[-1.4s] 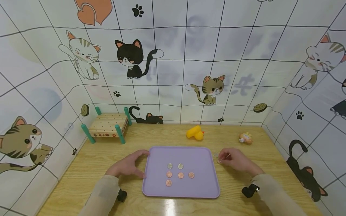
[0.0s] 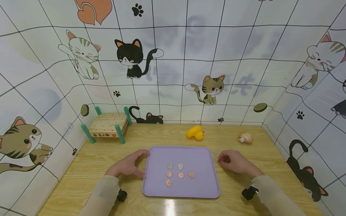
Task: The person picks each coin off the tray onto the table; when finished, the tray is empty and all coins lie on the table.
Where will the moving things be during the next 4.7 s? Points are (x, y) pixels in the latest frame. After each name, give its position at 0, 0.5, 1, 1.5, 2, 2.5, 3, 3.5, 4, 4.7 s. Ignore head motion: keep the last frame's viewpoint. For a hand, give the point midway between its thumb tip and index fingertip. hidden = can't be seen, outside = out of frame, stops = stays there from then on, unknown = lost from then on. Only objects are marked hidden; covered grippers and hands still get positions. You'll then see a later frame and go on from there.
right hand: (221, 163) (221, 162) (220, 162) (219, 159) (201, 159) (186, 165) (181, 168) stops

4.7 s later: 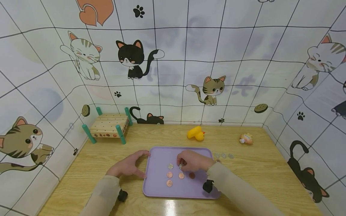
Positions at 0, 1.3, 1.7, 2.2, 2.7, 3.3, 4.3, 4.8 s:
silver coin: (181, 166) (191, 162) (202, 159) (214, 159) (221, 163) (226, 164) stops
right hand: (182, 168) (193, 163) (204, 159) (216, 159) (222, 163) (228, 165) stops

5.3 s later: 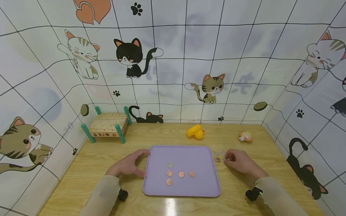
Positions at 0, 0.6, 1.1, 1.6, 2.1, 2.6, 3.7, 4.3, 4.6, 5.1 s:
right hand: (227, 161) (216, 152) (197, 155) (180, 161) (173, 165) stops

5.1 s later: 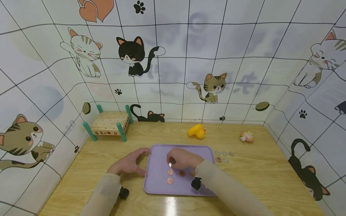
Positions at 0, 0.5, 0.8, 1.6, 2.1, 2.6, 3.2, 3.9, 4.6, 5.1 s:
silver coin: (170, 164) (172, 164) (173, 164) (186, 162) (198, 159) (213, 160) (227, 161) (235, 162) stops
right hand: (172, 166) (174, 166) (175, 165) (188, 162) (200, 160) (215, 159) (229, 160) (237, 162) stops

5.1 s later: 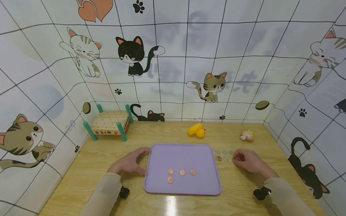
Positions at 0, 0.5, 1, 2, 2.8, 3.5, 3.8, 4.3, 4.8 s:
right hand: (235, 161) (235, 160) (235, 161) (214, 158) (196, 169) stops

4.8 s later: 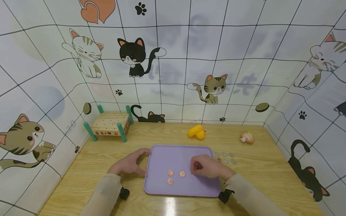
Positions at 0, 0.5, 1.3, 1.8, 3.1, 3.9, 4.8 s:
copper coin: (192, 172) (201, 167) (218, 164) (224, 167) (223, 170) (221, 169) (221, 167)
right hand: (195, 172) (202, 167) (219, 164) (224, 167) (223, 171) (223, 168) (220, 161)

